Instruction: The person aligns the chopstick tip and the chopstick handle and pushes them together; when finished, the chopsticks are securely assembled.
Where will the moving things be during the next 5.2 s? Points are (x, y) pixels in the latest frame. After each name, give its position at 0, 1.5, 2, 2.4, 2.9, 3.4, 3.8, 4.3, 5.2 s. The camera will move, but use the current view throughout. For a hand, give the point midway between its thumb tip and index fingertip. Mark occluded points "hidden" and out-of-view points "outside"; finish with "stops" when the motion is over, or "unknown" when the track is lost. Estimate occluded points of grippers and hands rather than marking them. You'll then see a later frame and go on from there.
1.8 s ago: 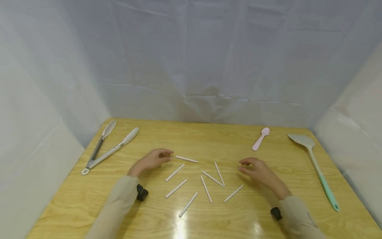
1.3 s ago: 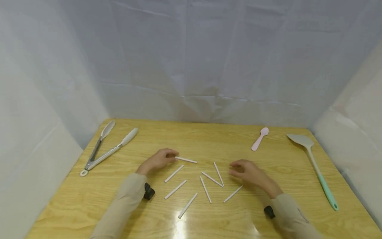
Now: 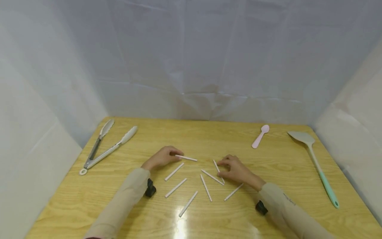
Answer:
white chopstick handle: (187, 158) (188, 154) (194, 153) (197, 155) stops
white chopstick tip: (218, 171) (218, 161) (222, 157) stops
left hand: (177, 155) (179, 154) (185, 153) (187, 155) (189, 156) (189, 154) (189, 154) (190, 154) (193, 154)
right hand: (212, 168) (214, 162) (217, 158) stops

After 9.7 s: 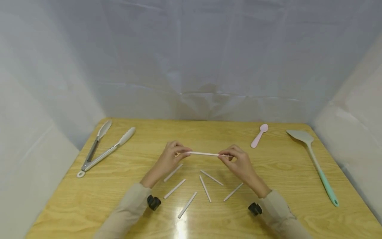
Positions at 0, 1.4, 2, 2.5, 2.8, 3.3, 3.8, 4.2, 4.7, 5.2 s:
white chopstick handle: (195, 153) (190, 141) stops
white chopstick tip: (218, 155) (212, 143) (210, 141) stops
left hand: (187, 152) (180, 140) (179, 140) (176, 140) (177, 141) (174, 141) stops
right hand: (213, 155) (212, 143) (212, 140) (211, 140) (211, 142) stops

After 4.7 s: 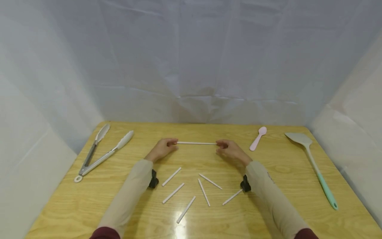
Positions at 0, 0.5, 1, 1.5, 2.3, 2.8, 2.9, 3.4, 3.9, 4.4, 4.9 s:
white chopstick handle: (172, 176) (172, 176) (172, 176) (172, 176) (172, 176) (172, 176) (172, 176) (174, 175) (177, 172) (182, 167) (183, 167)
white chopstick tip: (211, 181) (211, 181) (211, 181) (211, 181) (211, 181) (210, 181) (210, 181) (210, 182) (211, 178) (209, 167) (210, 168)
left hand: (173, 142) (173, 142) (174, 143) (172, 154) (170, 170) (170, 174) (170, 174) (170, 174) (173, 170) (178, 166) (179, 166)
right hand: (211, 145) (213, 145) (210, 148) (210, 157) (208, 177) (206, 179) (205, 179) (207, 180) (207, 177) (206, 167) (206, 167)

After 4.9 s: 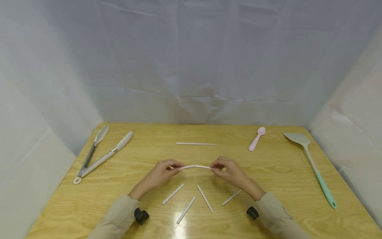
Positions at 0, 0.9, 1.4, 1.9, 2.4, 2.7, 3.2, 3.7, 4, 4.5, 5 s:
white chopstick handle: (183, 168) (182, 164) (183, 164) (185, 163) (186, 164) stops
left hand: (179, 166) (178, 164) (180, 163) (184, 163) stops

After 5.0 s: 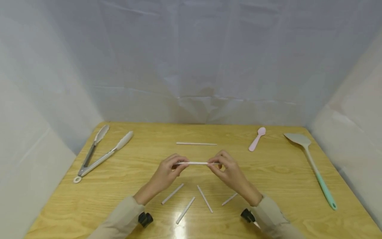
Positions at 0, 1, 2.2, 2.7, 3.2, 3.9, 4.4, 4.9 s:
white chopstick handle: (188, 163) (187, 158) (186, 156) (186, 152) (187, 150) stops
white chopstick tip: (210, 163) (210, 159) (211, 156) (210, 152) (209, 150) stops
left hand: (184, 162) (183, 158) (175, 155) (175, 152) (175, 149) (175, 148) stops
right hand: (202, 163) (204, 159) (212, 155) (213, 152) (211, 148) (210, 148) (211, 150) (212, 150)

